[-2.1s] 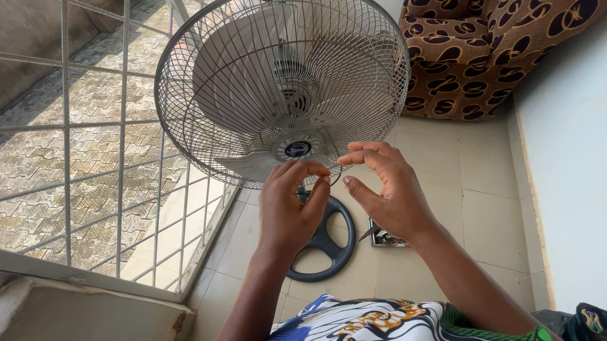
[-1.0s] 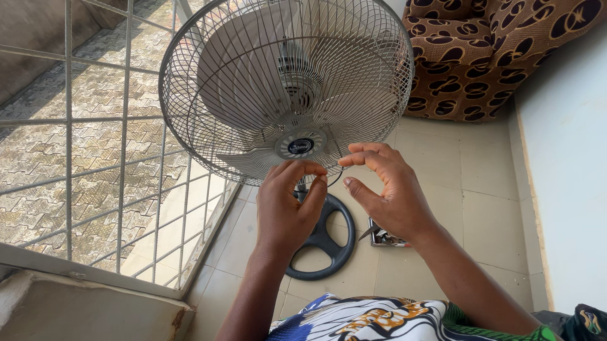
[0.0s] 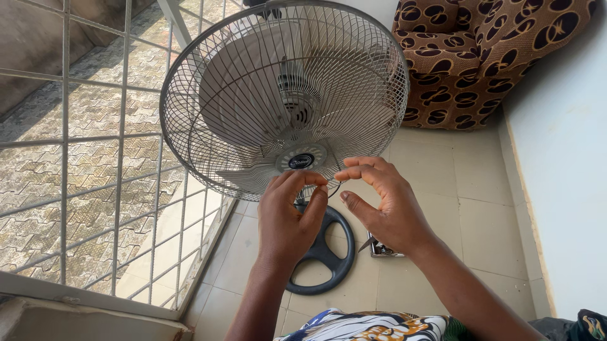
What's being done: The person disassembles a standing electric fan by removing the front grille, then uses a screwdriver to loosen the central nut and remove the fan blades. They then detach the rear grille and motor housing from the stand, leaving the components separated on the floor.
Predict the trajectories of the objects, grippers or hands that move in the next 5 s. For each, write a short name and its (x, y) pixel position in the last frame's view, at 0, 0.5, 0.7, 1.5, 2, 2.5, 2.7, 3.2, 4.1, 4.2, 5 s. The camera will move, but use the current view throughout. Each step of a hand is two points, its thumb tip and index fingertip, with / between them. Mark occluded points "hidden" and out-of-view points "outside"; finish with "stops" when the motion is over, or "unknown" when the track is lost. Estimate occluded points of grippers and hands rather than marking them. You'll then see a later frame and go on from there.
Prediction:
left hand: (322, 190)/(322, 184) (313, 189)/(315, 183) (314, 182)/(312, 179) (436, 102)/(416, 78) (411, 124)/(394, 59) (409, 94)/(387, 69) (405, 89)/(385, 70) (403, 87)/(383, 64) (402, 122)/(388, 60) (400, 122)/(384, 62) (399, 109)/(391, 61)
right hand: (341, 197)/(339, 180) (328, 197)/(325, 179) (327, 194)/(325, 179) (421, 118)/(412, 118) (416, 111)/(404, 109) (403, 129)/(401, 129) (403, 131)/(400, 130) (405, 117)/(399, 112) (407, 110)/(403, 105) (411, 109)/(407, 106) (399, 88)/(398, 66)

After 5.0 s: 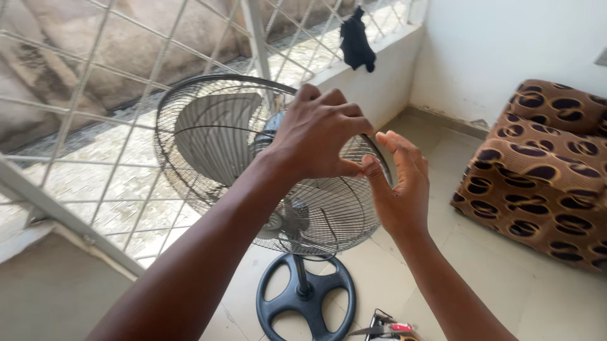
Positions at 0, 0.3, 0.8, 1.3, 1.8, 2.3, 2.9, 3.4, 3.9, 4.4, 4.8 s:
left hand: (362, 181)/(369, 132) (331, 164)/(333, 107) (168, 105)/(176, 98) (195, 169)/(202, 158) (196, 160)/(211, 166) (206, 156)/(218, 159) (206, 151)/(215, 154) (208, 144)/(209, 148) (213, 188)/(221, 178) (240, 214)/(246, 207) (239, 210)/(250, 213)
right hand: (369, 161)/(383, 139) (324, 150)/(351, 109) (190, 159)/(207, 89) (161, 191)/(143, 156) (183, 199)/(185, 156) (188, 193)/(182, 153) (192, 194)/(189, 154) (191, 190)/(191, 148) (194, 208)/(196, 198) (259, 258)/(263, 253) (298, 263)/(301, 259)

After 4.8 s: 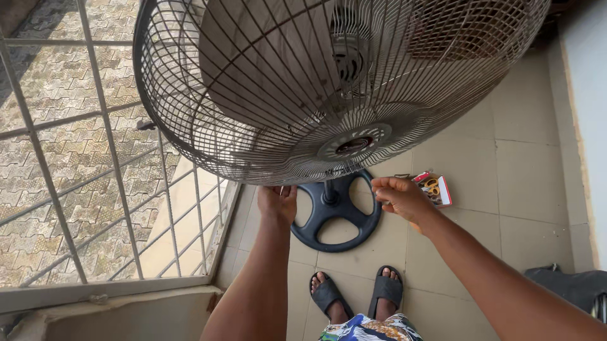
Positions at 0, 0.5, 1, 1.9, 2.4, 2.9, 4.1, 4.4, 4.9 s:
round wire front fan grille: (346, 90) (346, 90) (346, 90) (346, 90) (346, 90) (346, 90) (334, 95) (333, 90) (324, 94)
left hand: (264, 176)/(276, 172) (277, 172)/(283, 170) (291, 166)/(298, 165) (283, 160)/(288, 164) (277, 165)/(285, 166) (198, 157)/(225, 148) (188, 184)/(210, 159) (189, 181)/(213, 165) (177, 176)/(193, 157)
right hand: (379, 190)/(373, 185) (382, 189)/(372, 179) (419, 143)/(376, 173) (426, 138)/(383, 168) (423, 142)/(382, 170) (460, 134)/(441, 138) (522, 95)/(478, 111) (505, 84)/(460, 97) (463, 112)/(439, 124)

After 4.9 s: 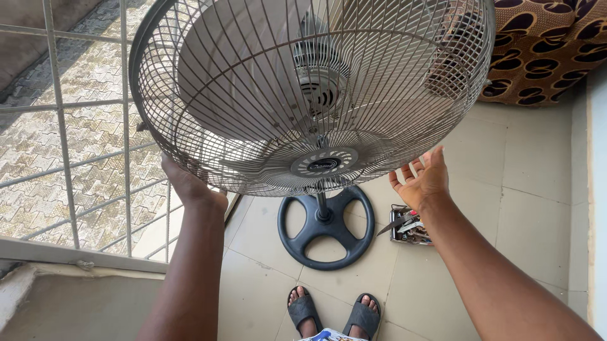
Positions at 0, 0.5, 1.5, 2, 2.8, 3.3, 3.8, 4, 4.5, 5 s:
round wire front fan grille: (316, 102) (319, 110) (327, 106) (354, 138) (480, 228) (582, 259) (516, 263) (505, 278) (505, 263) (495, 248)
left hand: (165, 149)/(186, 137) (162, 156)/(186, 142) (163, 149)/(190, 134) (204, 174)/(229, 159) (352, 208)/(363, 198) (406, 225)/(412, 217) (444, 243)/(444, 245) (473, 262)/(453, 260) (498, 264)/(446, 236) (483, 245)/(458, 232)
right hand: (444, 143)/(425, 151) (377, 160)/(371, 162) (459, 133)/(433, 132) (469, 144)/(443, 137) outside outside (590, 280)/(581, 280) (555, 282)/(539, 286) (543, 297)/(519, 305) (496, 270)/(480, 269)

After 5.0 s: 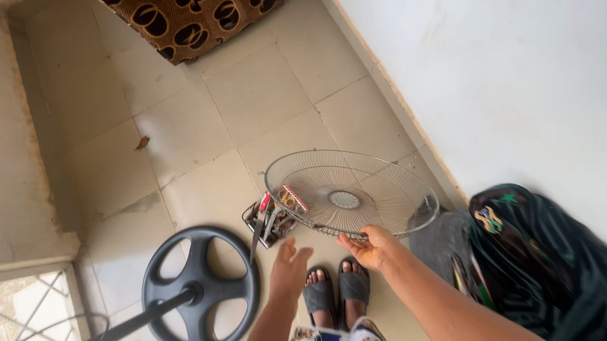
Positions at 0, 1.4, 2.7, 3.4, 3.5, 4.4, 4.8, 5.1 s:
round wire front fan grille: (347, 195) (375, 196) stops
standing fan with rear grille and black base: (156, 311) (156, 311) (156, 311) outside outside outside outside outside
left hand: (309, 249)/(291, 239) (283, 207)/(288, 203) outside outside outside outside outside outside
right hand: (357, 226)/(348, 233) (320, 186)/(323, 187) outside/(127, 334) (142, 284)/(167, 257) (147, 279)/(157, 254) (172, 269)/(174, 252) (191, 285)/(190, 271) (177, 295)/(185, 267)

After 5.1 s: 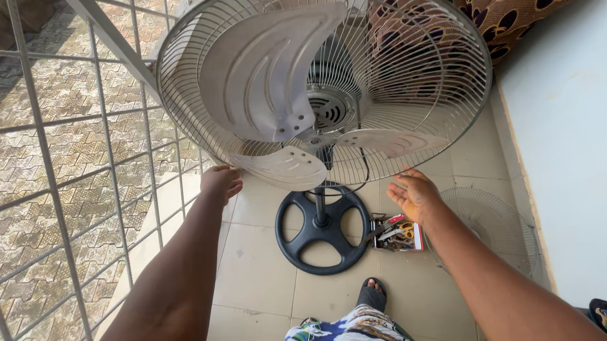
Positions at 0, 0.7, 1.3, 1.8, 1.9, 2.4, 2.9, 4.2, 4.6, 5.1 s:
silver three-blade fan propeller: (315, 140) (329, 134) (312, 129) (312, 145) (306, 144) (306, 144) (306, 144) hidden hidden hidden
knife with red handle: (384, 227) (384, 227) (384, 227) (384, 227) (384, 227) (384, 227) (384, 227) (384, 227) (366, 216) (402, 201)
left hand: (236, 173)/(230, 167) (306, 183)/(305, 176) (304, 169)/(308, 172) (313, 157)/(314, 157) (322, 172)/(322, 171) (401, 234)/(399, 227) (450, 225)/(451, 222) (392, 207)/(391, 209) (383, 215)/(382, 218) (389, 213)/(389, 215)
right hand: (396, 176)/(399, 168) (408, 138)/(455, 89) (374, 176)/(395, 130) (381, 194)/(388, 146) (391, 196)/(399, 150) (454, 248)/(453, 218) (514, 265)/(504, 249) (405, 198)/(400, 196) (392, 197)/(383, 191) (407, 210)/(415, 207)

